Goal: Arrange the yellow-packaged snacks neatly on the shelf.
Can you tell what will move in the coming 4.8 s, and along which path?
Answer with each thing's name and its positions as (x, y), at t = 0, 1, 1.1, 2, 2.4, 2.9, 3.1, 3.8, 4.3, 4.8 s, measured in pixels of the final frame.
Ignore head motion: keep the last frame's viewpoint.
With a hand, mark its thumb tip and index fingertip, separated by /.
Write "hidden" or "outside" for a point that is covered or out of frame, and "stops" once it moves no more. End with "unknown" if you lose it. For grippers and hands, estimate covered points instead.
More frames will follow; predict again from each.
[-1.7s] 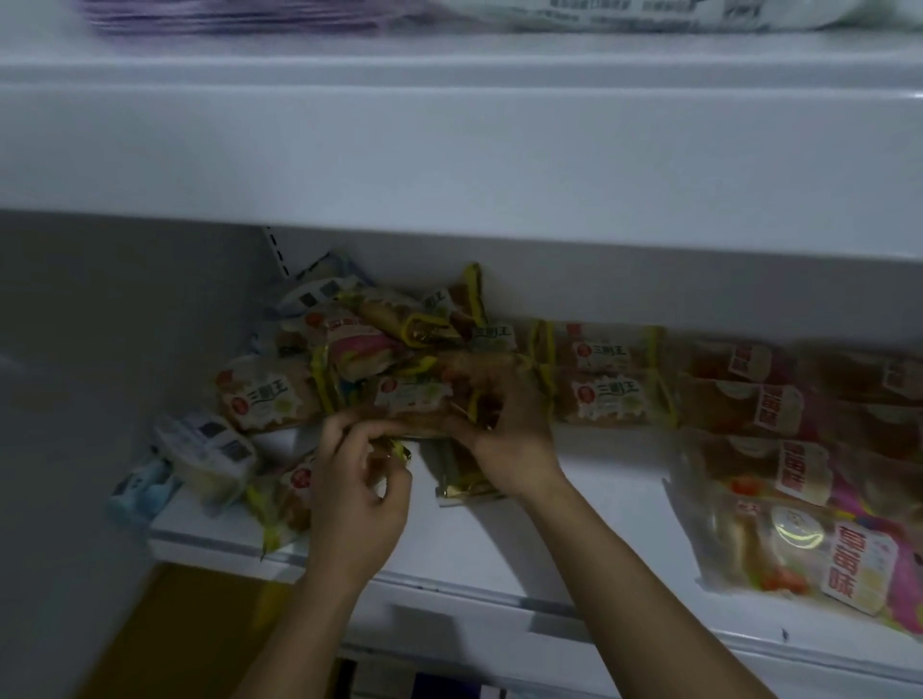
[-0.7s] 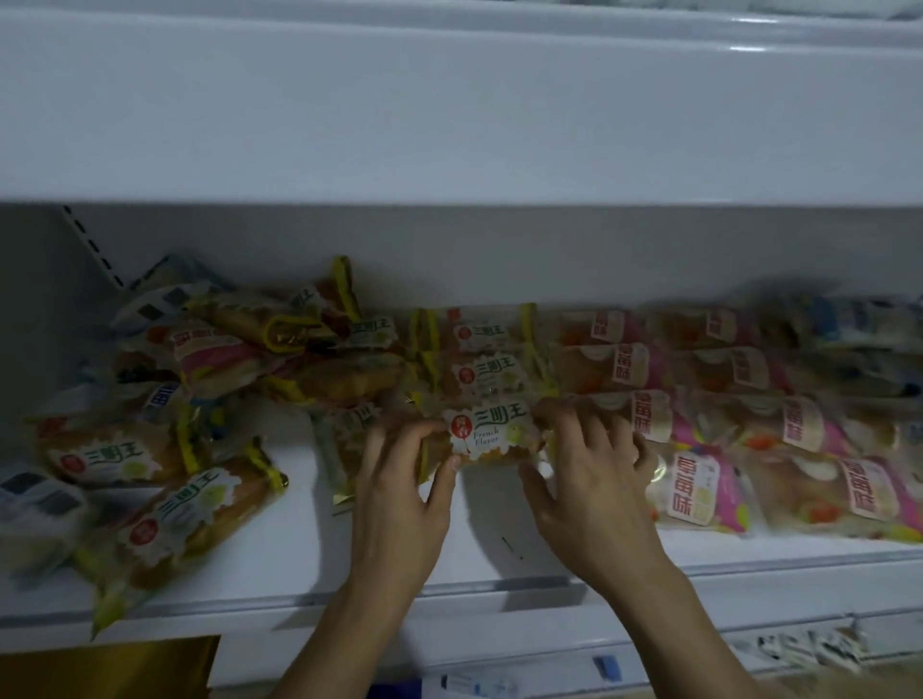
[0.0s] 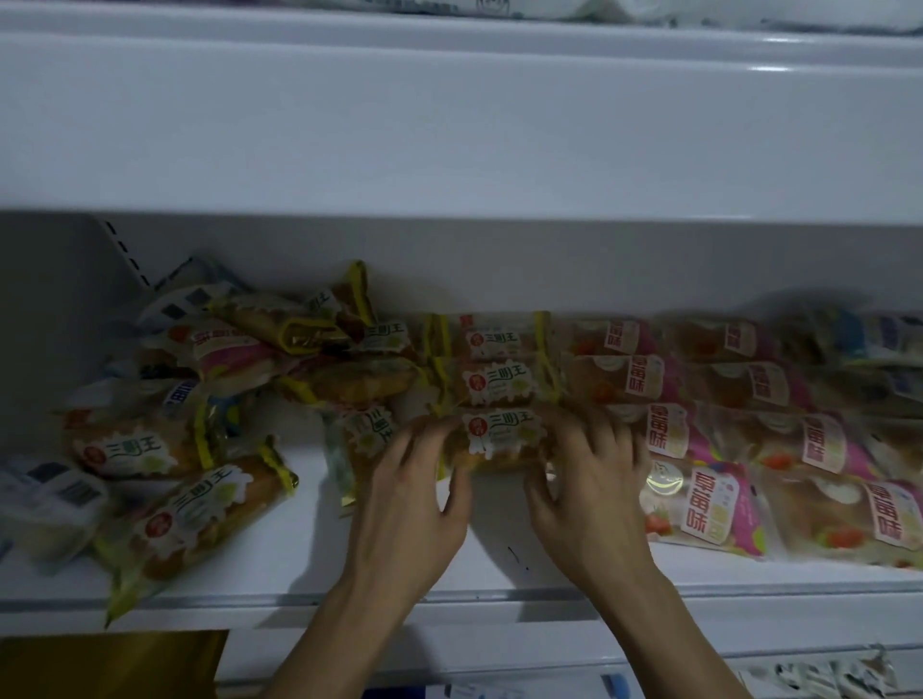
yellow sandwich snack pack: (359, 442) (354, 500) (376, 509) (489, 521) (497, 518) (526, 509) (533, 514) (478, 513) (491, 503) (487, 501)
left hand: (461, 466)/(458, 424) (287, 493)/(285, 465) (309, 491)/(311, 461) (451, 527)/(462, 490) (444, 511)/(443, 501) (458, 539)/(422, 444) (513, 590)/(436, 431) (461, 551)/(408, 502) (444, 529)/(436, 503) (439, 509)/(441, 496)
right hand: (534, 471)/(543, 422) (400, 533)/(415, 465) (424, 540)/(433, 472) (551, 534)/(544, 499) (561, 532)/(552, 512) (591, 511)/(580, 504) (579, 519)/(573, 516) (552, 509)/(542, 505) (578, 513)/(561, 513) (562, 536)/(542, 509)

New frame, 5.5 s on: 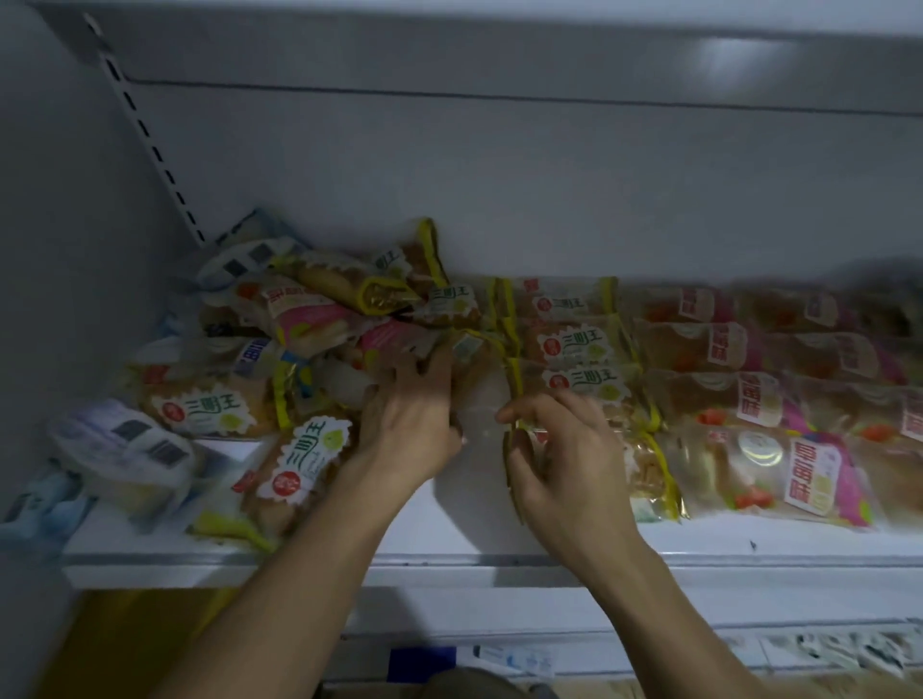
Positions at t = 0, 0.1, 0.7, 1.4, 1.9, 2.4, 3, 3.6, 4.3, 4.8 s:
yellow sandwich snack pack: (464, 363) (462, 358) (530, 383) (581, 320) (576, 311) (594, 323) (547, 323) (437, 346) stops
yellow sandwich snack pack: (404, 262) (404, 262) (404, 262) (404, 262) (404, 262) (404, 262) (404, 262) (404, 262) (384, 274) (445, 323)
yellow sandwich snack pack: (343, 281) (343, 281) (343, 281) (343, 281) (343, 281) (343, 281) (310, 281) (246, 274) stops
pink strawberry bread pack: (296, 314) (296, 314) (296, 314) (296, 314) (296, 314) (296, 314) (270, 313) (204, 317) stops
left hand: (448, 426)/(438, 363) (448, 375)/(433, 367) (498, 365)/(499, 349) (525, 328)/(524, 328) (464, 309)/(472, 294) (434, 327)/(445, 288) (415, 371)/(431, 340) (385, 355)/(380, 340) (374, 352)/(382, 336) (376, 282)/(367, 290)
right hand: (522, 444)/(503, 420) (531, 436)/(511, 404) (581, 361)/(631, 325) (630, 319)/(647, 293) (609, 320)/(632, 292) (633, 342)/(659, 317) (585, 336)/(607, 313) (467, 344)/(488, 325) (392, 255)/(440, 240) (481, 300)/(524, 282)

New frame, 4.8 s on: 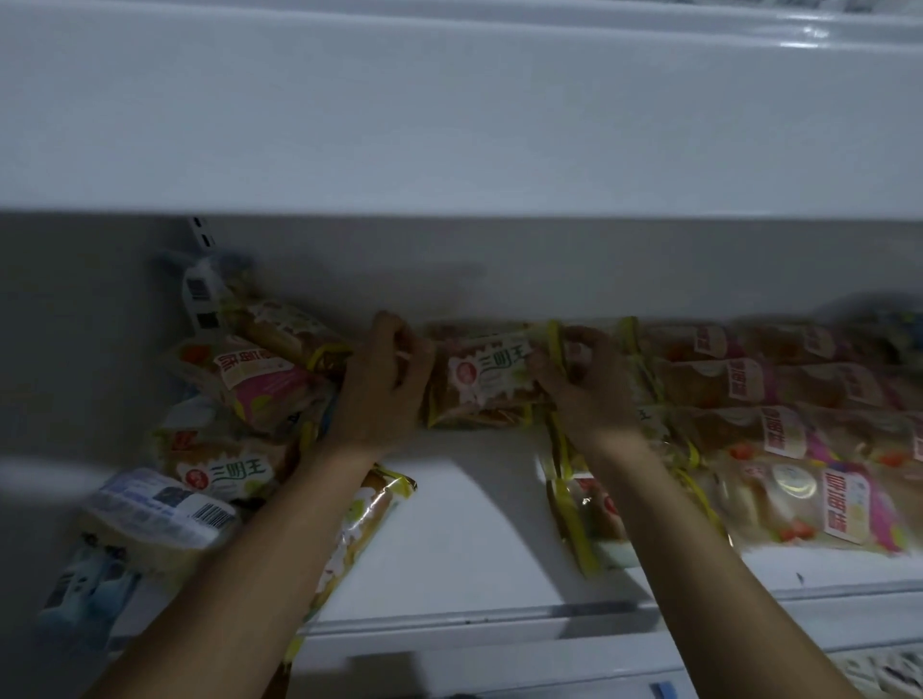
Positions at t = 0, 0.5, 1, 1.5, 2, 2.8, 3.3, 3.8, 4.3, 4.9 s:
yellow sandwich snack pack: (487, 375) (485, 445) (482, 451) (487, 456) (487, 456) (487, 456) (490, 452) (508, 451) stops
yellow sandwich snack pack: (358, 526) (358, 526) (358, 526) (368, 534) (477, 539) stops
yellow sandwich snack pack: (226, 468) (226, 468) (226, 468) (226, 468) (226, 468) (226, 468) (226, 468) (226, 468) (275, 469) (332, 445)
left hand: (424, 339)/(413, 346) (456, 424)/(449, 393) (396, 453)/(388, 437) (370, 561)/(364, 538) (426, 576)/(434, 548) (451, 457)/(466, 411) (464, 468)/(475, 422) (413, 457)/(415, 407) (289, 483)/(285, 438) (265, 456)/(230, 416)
right hand: (524, 353)/(560, 333) (529, 435)/(555, 432) (510, 441)/(520, 433) (382, 496)/(406, 465) (520, 539)/(554, 532) (494, 389)/(488, 375) (486, 370)/(485, 370) (513, 360)/(504, 348) (341, 444)/(346, 403) (370, 451)/(375, 390)

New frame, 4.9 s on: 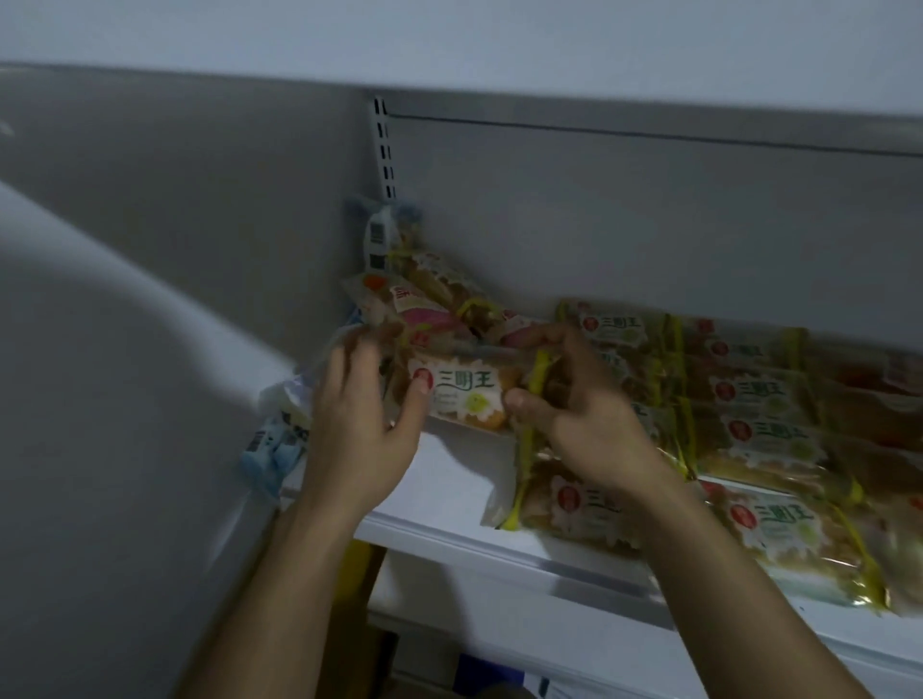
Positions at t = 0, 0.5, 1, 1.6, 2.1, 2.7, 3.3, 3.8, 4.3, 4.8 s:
yellow sandwich snack pack: (461, 388) (749, 392) (743, 327) stops
pink strawberry bread pack: (408, 308) (408, 308) (408, 308) (408, 308) (416, 323) (596, 358) outside outside outside outside
left hand: (420, 375)/(398, 336) (719, 379)/(690, 368) (721, 337)/(722, 323) (607, 351)/(589, 353) (418, 351)/(410, 315) (523, 311)/(516, 287) outside outside outside outside
right hand: (506, 393)/(520, 339) (816, 409)/(840, 419) (798, 341)/(785, 328) (670, 391)/(678, 309) (436, 325)/(449, 306) (633, 410)/(672, 326) outside outside outside outside

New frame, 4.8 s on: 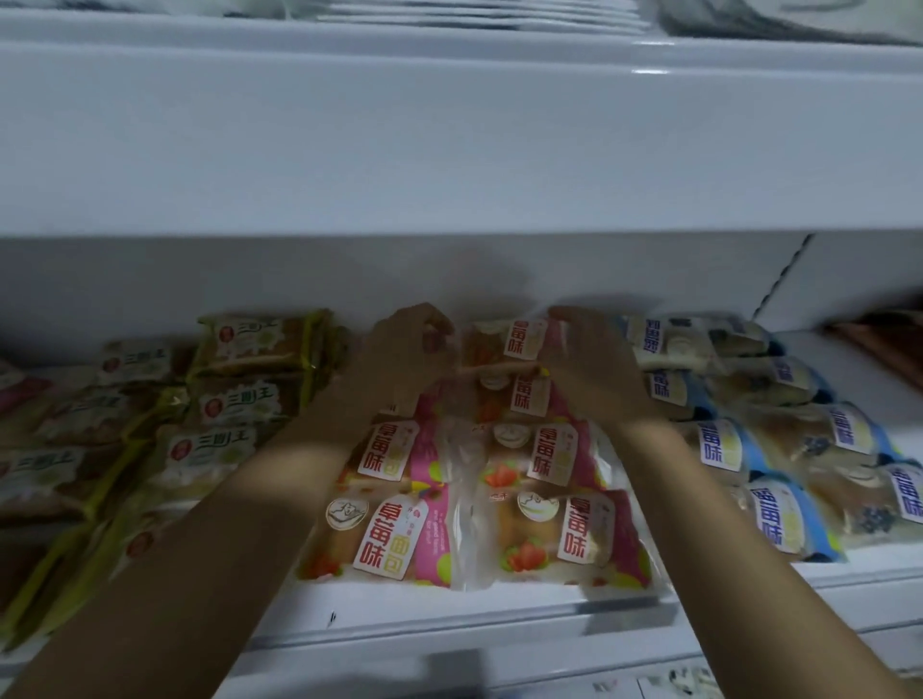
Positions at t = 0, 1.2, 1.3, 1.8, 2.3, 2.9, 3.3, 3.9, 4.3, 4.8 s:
pink strawberry bread pack: hidden outside outside outside outside (312, 385) (498, 393) (512, 389) (499, 387) (499, 387)
blue blueberry bread pack: outside outside outside outside outside (150, 309) (342, 334) (371, 346) (347, 347) (633, 432)
left hand: (457, 349)/(449, 337) outside outside outside outside (204, 370)/(216, 389) (413, 383)/(413, 393) (464, 394)/(454, 397) (459, 366)/(446, 393) (567, 410)/(565, 343)
right hand: (542, 346)/(544, 313) outside outside outside outside (367, 416)/(376, 383) (569, 423)/(573, 382) (565, 416)/(562, 368) (581, 421)/(602, 349) (637, 454)/(681, 385)

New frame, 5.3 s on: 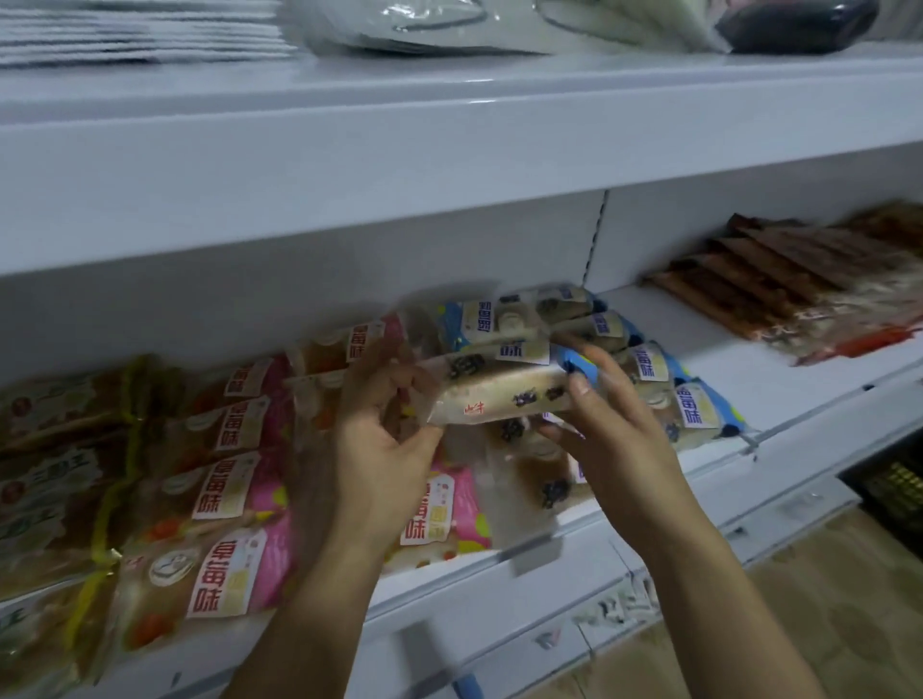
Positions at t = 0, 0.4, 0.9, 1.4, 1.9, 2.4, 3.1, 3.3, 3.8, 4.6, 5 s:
yellow sandwich snack pack: outside outside outside outside outside outside outside outside outside outside (72, 454)
blue blueberry bread pack: (502, 382) (607, 331) (650, 270) (608, 284) (636, 275) hidden hidden hidden hidden hidden hidden
left hand: (441, 409)/(431, 396) (523, 367)/(534, 355) (579, 302)/(581, 296) (557, 319)/(545, 314) (440, 374)/(408, 343) outside outside outside outside outside outside
right hand: (567, 376)/(554, 349) (638, 351)/(644, 341) (657, 281)/(668, 264) (630, 294)/(608, 287) (579, 366)/(533, 335) outside outside outside outside outside (15, 470)/(9, 426)

